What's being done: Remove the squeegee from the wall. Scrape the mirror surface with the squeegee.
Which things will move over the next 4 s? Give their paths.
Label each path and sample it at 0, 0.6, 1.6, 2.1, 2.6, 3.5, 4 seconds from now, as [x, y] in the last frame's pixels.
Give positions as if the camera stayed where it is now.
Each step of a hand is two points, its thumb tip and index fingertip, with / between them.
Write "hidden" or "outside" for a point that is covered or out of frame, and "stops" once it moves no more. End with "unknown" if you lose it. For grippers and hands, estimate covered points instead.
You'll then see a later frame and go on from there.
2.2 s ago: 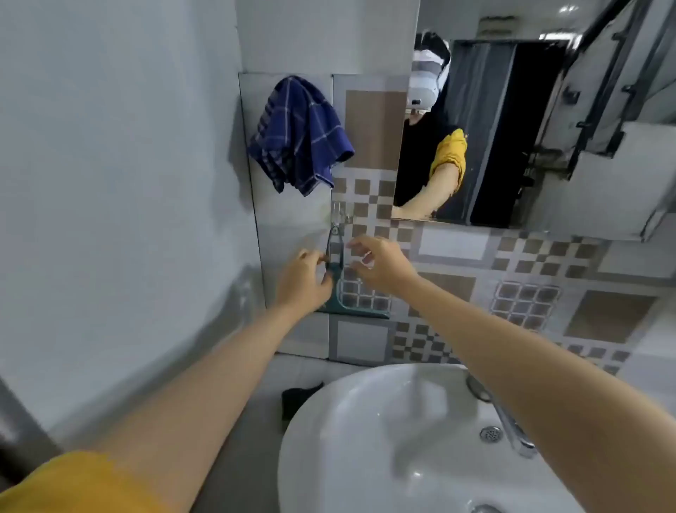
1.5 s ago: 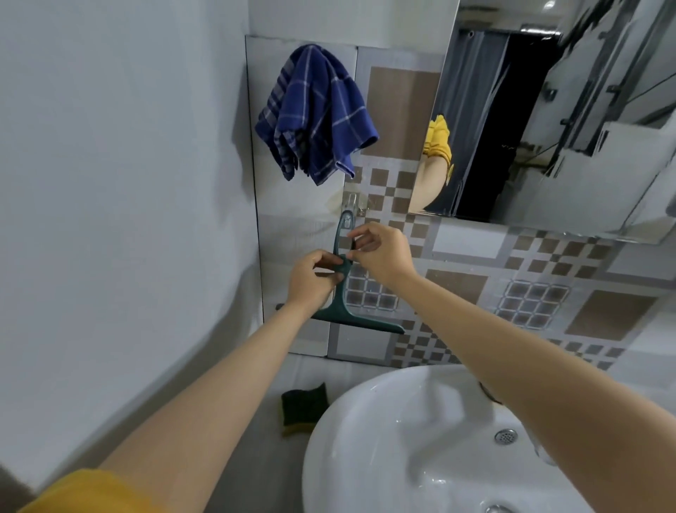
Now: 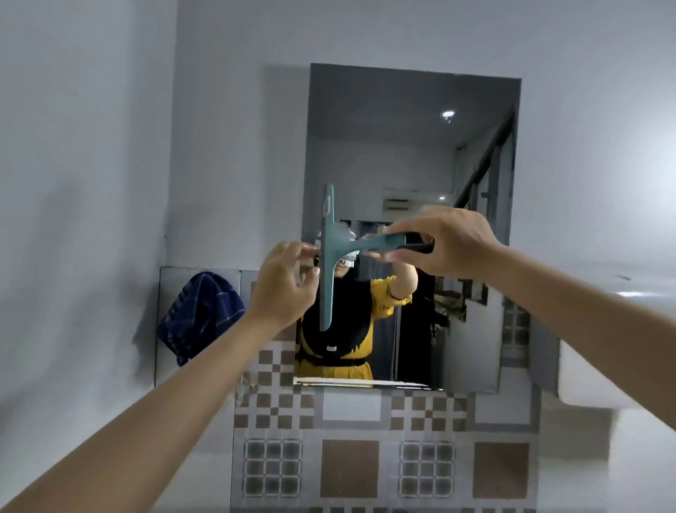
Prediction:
teal squeegee: [357, 245] [334, 118] [381, 119] [447, 120] [490, 125] [499, 144] [459, 169]
left hand: [315, 267]/[316, 253] [307, 260]/[298, 209] [305, 266]/[305, 211] [304, 268]/[305, 211] stops
right hand: [392, 252]/[384, 229] [361, 116]/[356, 101] [416, 119]/[406, 104] [480, 128]/[472, 114] [520, 133]/[516, 124] [512, 167]/[518, 162] [451, 181]/[459, 184]

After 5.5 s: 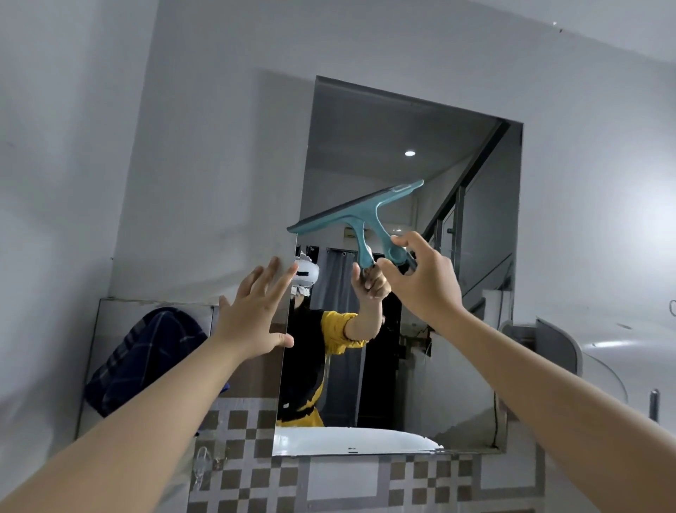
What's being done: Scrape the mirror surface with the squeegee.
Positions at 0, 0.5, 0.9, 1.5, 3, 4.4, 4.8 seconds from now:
teal squeegee: [373, 220] [413, 226] [485, 242] [493, 273] [357, 290] [479, 330] [483, 345]
left hand: [297, 339]/[294, 261] [295, 340]/[295, 261] [293, 340]/[296, 261] [294, 340]/[294, 262] [293, 379]/[286, 297] [288, 380]/[282, 303] [289, 388]/[284, 308]
right hand: [383, 256]/[393, 237] [433, 263]/[438, 240] [504, 276]/[509, 260] [493, 306]/[505, 301] [339, 324]/[356, 321] [503, 377]/[509, 356] [494, 393]/[504, 388]

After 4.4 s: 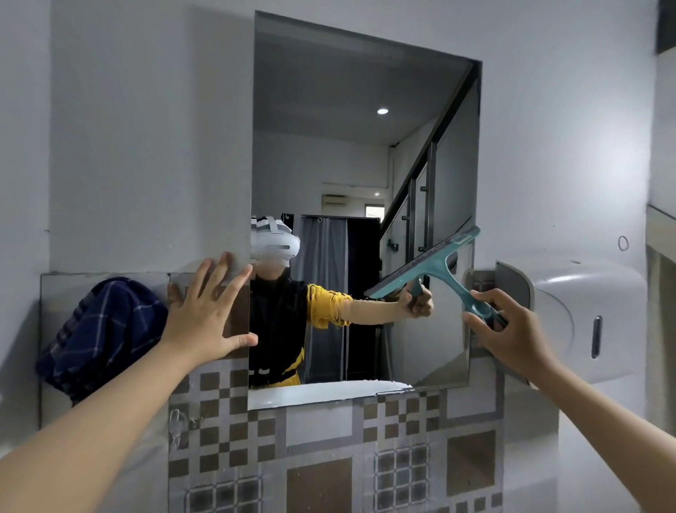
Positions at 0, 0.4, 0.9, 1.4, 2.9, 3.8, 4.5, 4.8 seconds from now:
teal squeegee: [444, 275] [447, 289] [415, 298] [338, 292] [365, 311] [450, 350] [441, 391] [429, 396]
left hand: [261, 340]/[248, 265] [262, 347]/[250, 270] [266, 339]/[251, 268] [253, 373]/[251, 301] [256, 388]/[251, 324] stops
right hand: [466, 317]/[471, 297] [457, 333]/[468, 327] [397, 307]/[407, 315] [311, 306]/[325, 313] [388, 360]/[395, 335] [467, 401]/[474, 383] [434, 425]/[443, 428] [422, 420]/[429, 422]

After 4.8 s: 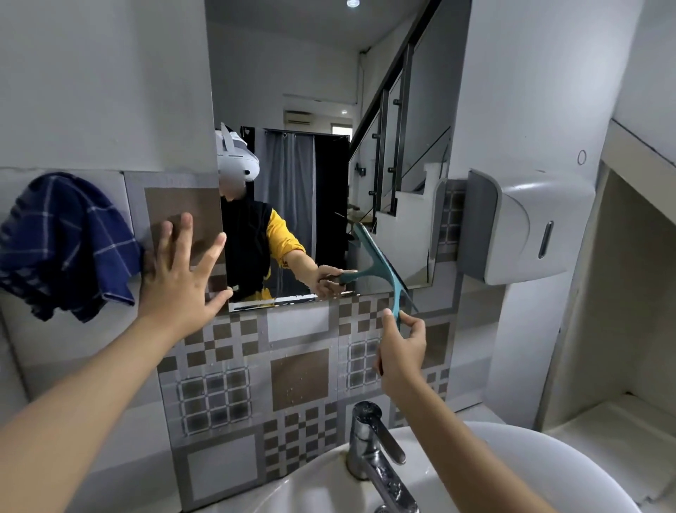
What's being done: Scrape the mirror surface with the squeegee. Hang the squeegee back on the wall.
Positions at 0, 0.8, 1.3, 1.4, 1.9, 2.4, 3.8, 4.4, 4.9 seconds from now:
teal squeegee: [396, 291] [308, 295] [283, 307] [283, 312] [292, 323] [298, 348] [179, 414] [173, 423] [172, 403]
left hand: [229, 294]/[219, 235] [229, 291]/[218, 233] [201, 325]/[197, 253] [200, 325]/[197, 253] [197, 327]/[196, 257] [230, 325]/[214, 263] [178, 411]/[177, 393] [166, 424]/[161, 406] [102, 352]/[91, 341]
right hand: [389, 310]/[394, 312] [276, 310]/[287, 318] [252, 342]/[261, 347] [253, 351]/[262, 355] [273, 372]/[283, 369] [291, 392]/[303, 382] [186, 348]/[193, 312] [166, 370]/[164, 338] [137, 281]/[139, 269]

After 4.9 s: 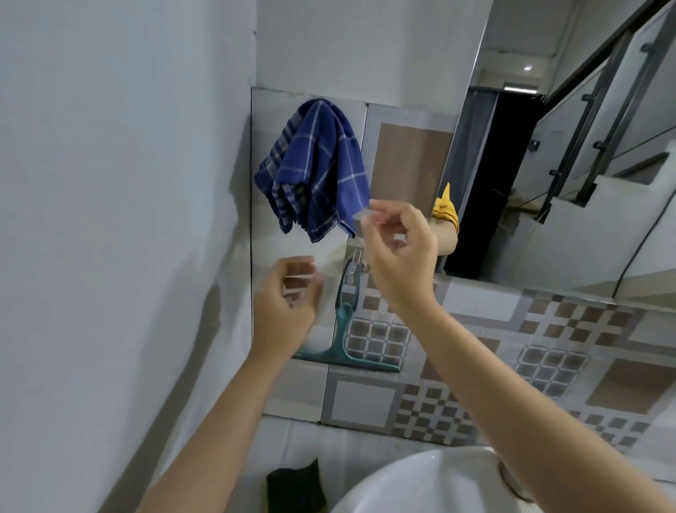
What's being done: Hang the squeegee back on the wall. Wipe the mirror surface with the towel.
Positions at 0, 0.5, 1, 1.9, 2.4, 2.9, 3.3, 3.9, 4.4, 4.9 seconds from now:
blue plaid towel: [314, 169] [321, 174] [342, 168] outside outside outside outside outside outside outside
left hand: [324, 273]/[315, 261] [312, 104]/[318, 110] [310, 98]/[321, 50] outside outside [566, 9]/outside [556, 37]/outside [533, 52]/outside [531, 54]/outside [535, 52]/outside
right hand: [366, 217]/[372, 205] [326, 136]/[331, 108] [350, 110]/[342, 40] unknown

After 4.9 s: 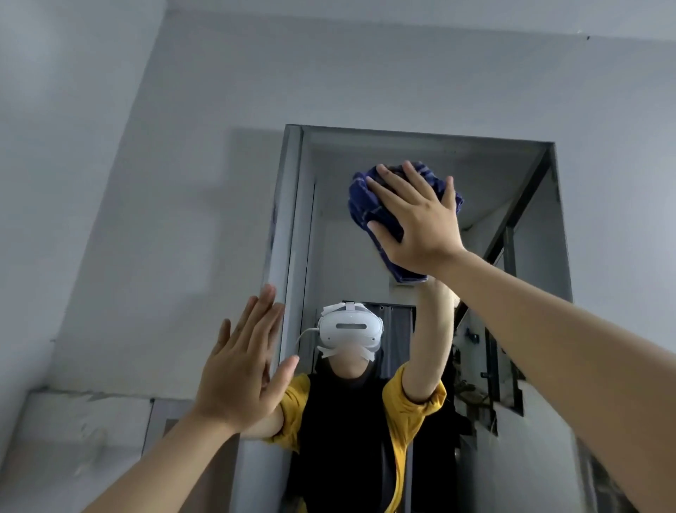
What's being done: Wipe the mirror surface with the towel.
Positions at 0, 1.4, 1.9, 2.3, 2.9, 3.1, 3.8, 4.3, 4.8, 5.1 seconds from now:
blue plaid towel: [404, 217] [318, 253] [318, 281] [416, 293] [544, 362] [487, 360] [301, 327] [357, 373] [539, 401] [519, 430]
left hand: [296, 352]/[280, 299] [264, 400]/[259, 340] [261, 403]/[258, 345] [261, 401]/[257, 344] [259, 400]/[254, 343] [259, 400]/[253, 344] [237, 466]/[244, 403] [237, 474]/[247, 409] stops
right hand: [371, 219]/[369, 182] [281, 255]/[295, 214] [287, 295]/[284, 255] [383, 299]/[386, 254] [519, 345]/[562, 316] [457, 341]/[500, 313] [264, 336]/[276, 291] [328, 399]/[320, 353] [502, 397]/[526, 356] [488, 411]/[535, 385]

